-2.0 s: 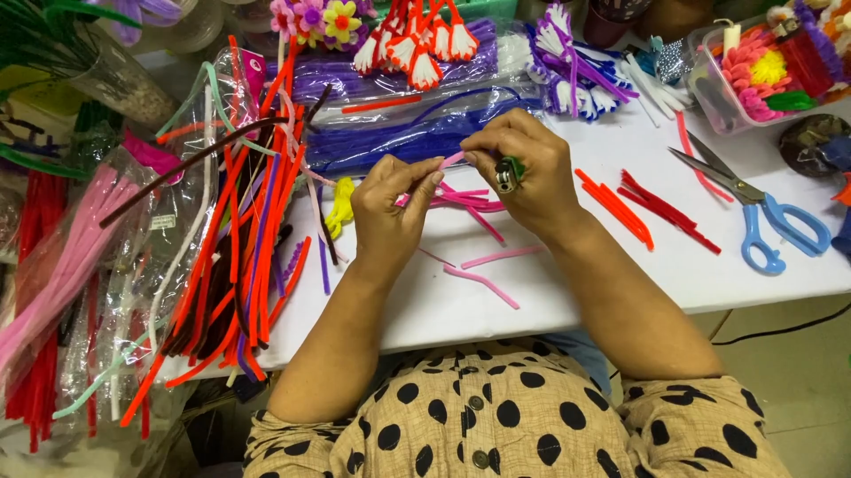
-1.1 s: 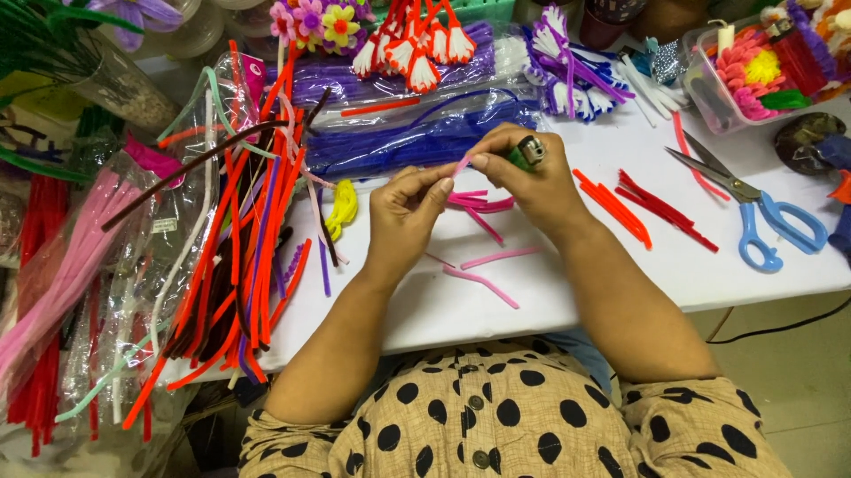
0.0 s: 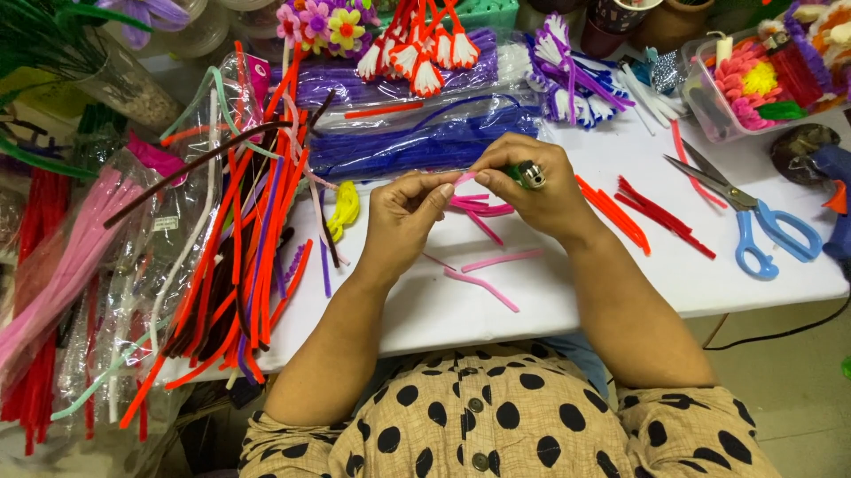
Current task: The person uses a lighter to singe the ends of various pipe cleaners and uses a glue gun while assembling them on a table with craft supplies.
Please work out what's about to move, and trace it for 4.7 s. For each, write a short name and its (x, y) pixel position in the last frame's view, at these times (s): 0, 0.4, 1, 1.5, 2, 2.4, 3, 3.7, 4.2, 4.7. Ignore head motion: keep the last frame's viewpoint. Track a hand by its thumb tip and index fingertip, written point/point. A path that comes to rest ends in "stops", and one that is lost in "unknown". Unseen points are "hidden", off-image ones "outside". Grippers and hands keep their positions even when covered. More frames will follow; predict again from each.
green lighter: (527, 174) (507, 187) (532, 165) (522, 169) (523, 180) (481, 213) (524, 168) (510, 178) (500, 188) (492, 193)
left hand: (453, 187)/(457, 174) (467, 190)/(469, 171) (462, 191)/(462, 178) (462, 193)/(462, 183) (459, 190)/(460, 182) (465, 187)/(466, 177) (463, 189)/(461, 182) (457, 185)/(447, 165) (456, 187)/(450, 171) (450, 190)/(448, 190)
right hand: (474, 174)/(472, 172) (481, 158)/(479, 164) (476, 170)/(471, 179) (466, 172)/(468, 178) (471, 181)/(471, 180) (476, 167)/(474, 174) (465, 181)/(464, 178) (458, 185)/(454, 179) (460, 183)/(459, 181) (461, 188)/(459, 188)

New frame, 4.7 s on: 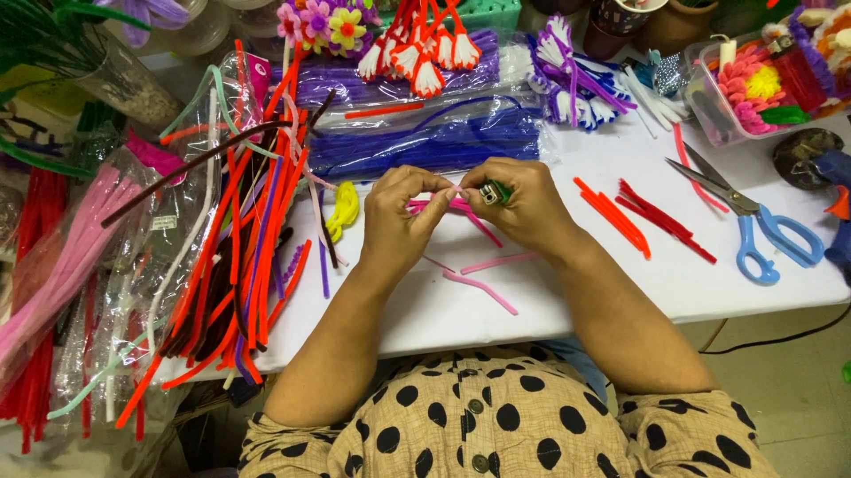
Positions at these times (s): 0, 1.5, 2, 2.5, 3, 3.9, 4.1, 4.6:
green lighter: (493, 194) (472, 179) (478, 195) (468, 197) (486, 185) (524, 166) (510, 176) (518, 169)
short light pink pipe cleaner: (459, 191) (460, 142) (477, 147) (487, 156) (486, 154) (482, 151) stops
left hand: (451, 190)/(450, 191) (425, 167)/(424, 167) (437, 173)/(437, 173) (447, 179)/(445, 179) stops
right hand: (463, 188)/(461, 188) (445, 189)/(446, 175) (472, 172)/(470, 211) (469, 171)/(462, 214) (487, 157)/(474, 202) (533, 129)/(506, 180) (516, 141)/(495, 187) (533, 128)/(504, 176)

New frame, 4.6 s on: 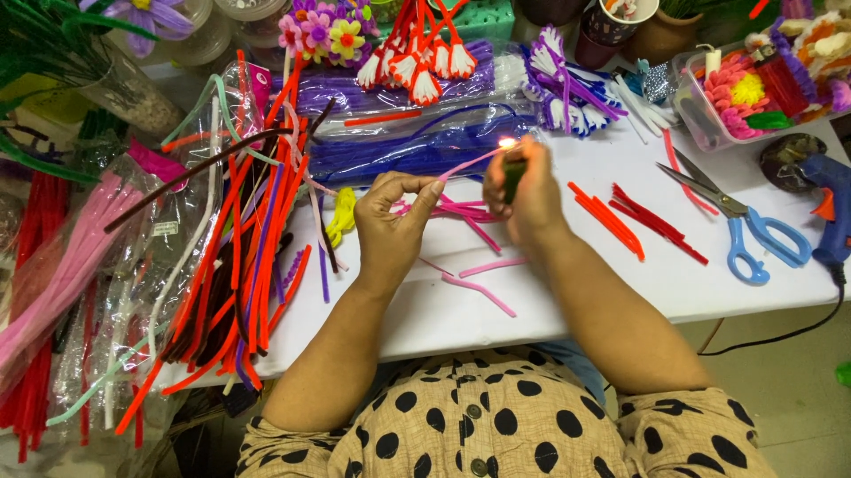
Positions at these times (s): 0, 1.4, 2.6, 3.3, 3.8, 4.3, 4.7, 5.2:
green lighter: (513, 175) (549, 160) (460, 208) (474, 197) (476, 198) (496, 181) (475, 196) (553, 158)
left hand: (440, 183)/(439, 185) (422, 175)/(432, 178) (432, 170)/(434, 174) (429, 169)/(432, 176) (431, 171)/(434, 172) (427, 172)/(430, 169) (434, 175)/(436, 173) (421, 168)/(424, 170)
right hand: (527, 135)/(499, 182) (499, 152)/(503, 161) (452, 191)/(454, 223) (474, 166)/(462, 212) (476, 167)/(462, 212) (502, 151)/(483, 197) (475, 165)/(462, 210) (559, 114)/(542, 120)

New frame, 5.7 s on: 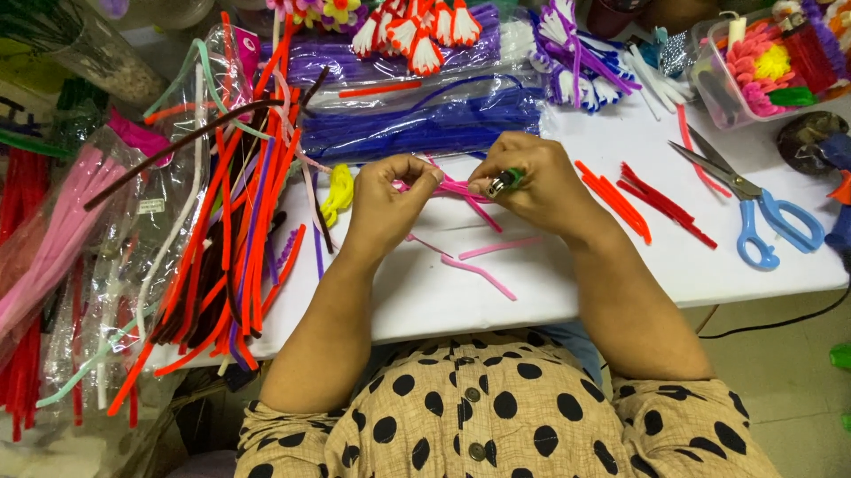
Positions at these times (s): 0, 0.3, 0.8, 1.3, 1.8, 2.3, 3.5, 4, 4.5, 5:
green lighter: (505, 182) (488, 221) (477, 259) (506, 180) (521, 187) (517, 200) (539, 161) (530, 167) (527, 186) (519, 195)
short light pink pipe cleaner: (455, 182) (439, 230) (428, 244) (449, 251) stops
short light pink pipe cleaner: (481, 274) (481, 274) (466, 273) (466, 195) (446, 203) (442, 213) (448, 218) (469, 178) (467, 185) (470, 185)
left hand: (441, 175)/(441, 178) (419, 202)/(418, 208) (398, 218)/(398, 224) (442, 186)/(448, 173) (455, 185)/(457, 181) (456, 190)/(461, 164) (466, 195)/(473, 182) (470, 189)/(472, 175) stops
right hand: (473, 186)/(473, 183) (480, 246)/(491, 240) (489, 280)/(496, 265) (464, 214)/(468, 206) (483, 155)/(474, 143) (480, 164)/(478, 167) (478, 171)/(477, 176) (474, 155)/(475, 169) (476, 175)/(472, 169) (477, 169)/(478, 172)

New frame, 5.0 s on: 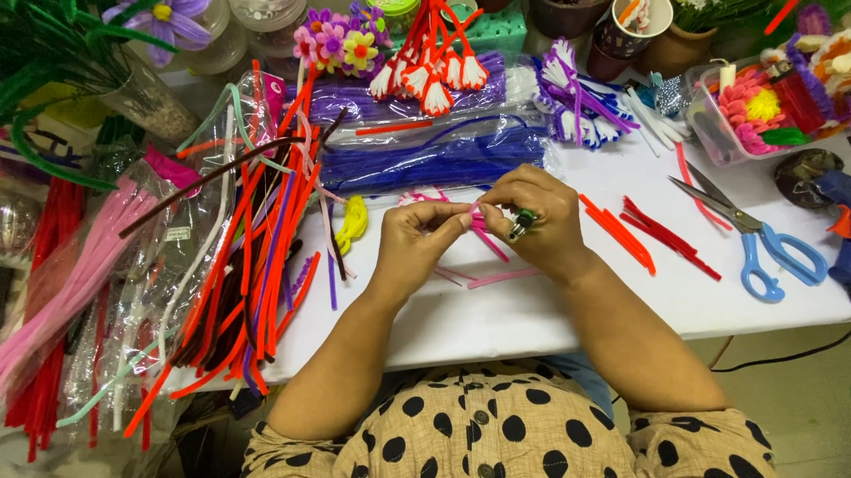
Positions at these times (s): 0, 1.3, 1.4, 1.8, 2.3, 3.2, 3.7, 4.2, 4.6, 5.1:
green lighter: (521, 223) (520, 201) (527, 202) (518, 210) (518, 218) (524, 207) (529, 207) (537, 198) (526, 198) (485, 204)
short light pink pipe cleaner: (475, 214) (471, 209) (470, 206) (471, 210) (472, 200) (474, 204) (480, 204) (483, 204) (475, 207) (447, 197)
left hand: (474, 219)/(475, 204) (473, 216)/(474, 206) (471, 214)/(473, 204) (473, 217)/(473, 206) (473, 206)/(473, 194) (478, 210)/(475, 204) (476, 213)/(476, 214) (481, 218)/(481, 213) (475, 211)/(477, 203) (448, 187)/(449, 184)
right hand: (481, 199)/(483, 201) (473, 193)/(477, 196) (474, 199)/(474, 199) (474, 202)/(476, 201) (476, 190)/(473, 194) (480, 189)/(484, 196) (490, 186)/(495, 196) (488, 181)/(495, 192) (475, 195)/(477, 197) (450, 214)/(462, 210)

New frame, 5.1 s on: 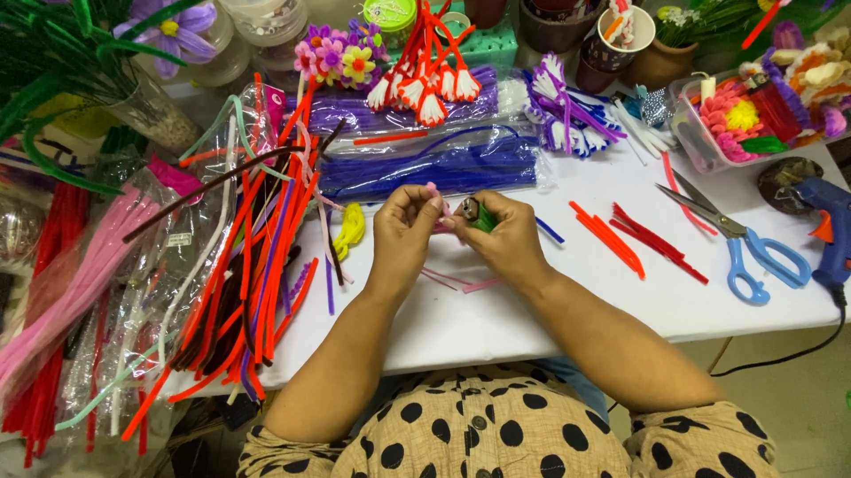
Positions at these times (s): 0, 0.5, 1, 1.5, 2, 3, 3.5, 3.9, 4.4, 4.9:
green lighter: (479, 214) (493, 207) (495, 201) (487, 190) (519, 159) (493, 174) (478, 196) (479, 205) (476, 201) (496, 189)
short light pink pipe cleaner: (441, 207) (452, 205) (454, 201) (430, 125) (483, 154) (462, 130) (484, 150) (498, 159) stops
left hand: (443, 198)/(443, 195) (428, 196)/(425, 185) (437, 203)/(435, 202) (386, 137)/(395, 141) (457, 157)/(456, 163) (423, 151)/(427, 150) (439, 164)/(440, 163) (456, 173)/(454, 174) stops
right hand: (445, 223)/(457, 219) (468, 217)/(474, 209) (470, 209)/(477, 204) (481, 182)/(469, 172) (476, 151)/(480, 145) (486, 166)/(474, 156) (487, 161)/(455, 196) (479, 177)/(467, 215) (478, 172)/(463, 213) (501, 160)/(481, 198)

